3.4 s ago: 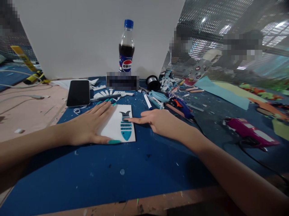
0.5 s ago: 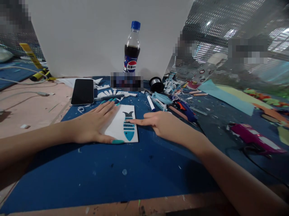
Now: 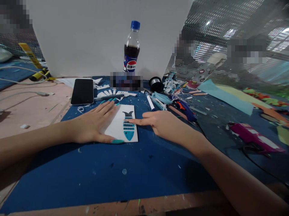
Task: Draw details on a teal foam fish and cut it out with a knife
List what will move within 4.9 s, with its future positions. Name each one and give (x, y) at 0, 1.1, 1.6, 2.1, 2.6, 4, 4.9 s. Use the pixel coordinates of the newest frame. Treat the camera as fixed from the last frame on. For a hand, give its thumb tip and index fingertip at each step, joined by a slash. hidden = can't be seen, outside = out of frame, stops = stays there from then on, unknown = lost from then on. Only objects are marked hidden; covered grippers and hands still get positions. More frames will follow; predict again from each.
right hand: (154, 120)/(127, 120) (153, 122)/(126, 120) (155, 123)/(128, 121) (158, 123)/(132, 122) (163, 121)/(138, 122) (152, 120)/(132, 117) (148, 120)/(134, 111)

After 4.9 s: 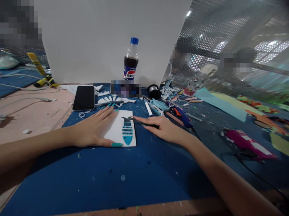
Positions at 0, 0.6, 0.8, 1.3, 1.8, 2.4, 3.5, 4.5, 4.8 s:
right hand: (146, 126)/(133, 117) (150, 126)/(132, 120) (151, 125)/(132, 119) (152, 127)/(130, 124) (149, 128)/(127, 127) (149, 128)/(126, 127) stops

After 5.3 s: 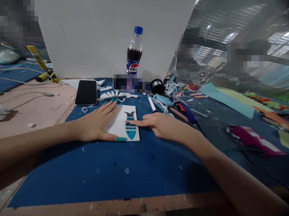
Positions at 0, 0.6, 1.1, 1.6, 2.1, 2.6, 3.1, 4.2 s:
right hand: (152, 123)/(128, 122) (153, 124)/(128, 123) (154, 124)/(128, 122) (155, 124)/(129, 122) (157, 124)/(132, 122) (162, 123)/(135, 122) (164, 122)/(138, 122) (156, 126)/(130, 124)

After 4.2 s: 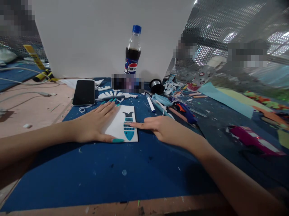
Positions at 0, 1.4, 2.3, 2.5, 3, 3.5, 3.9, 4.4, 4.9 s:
right hand: (154, 126)/(128, 124) (156, 126)/(127, 126) (154, 125)/(125, 125) (154, 126)/(125, 125) (156, 126)/(127, 126) (155, 127)/(129, 126) (159, 127)/(131, 125) (162, 126)/(132, 125) (164, 126)/(136, 126)

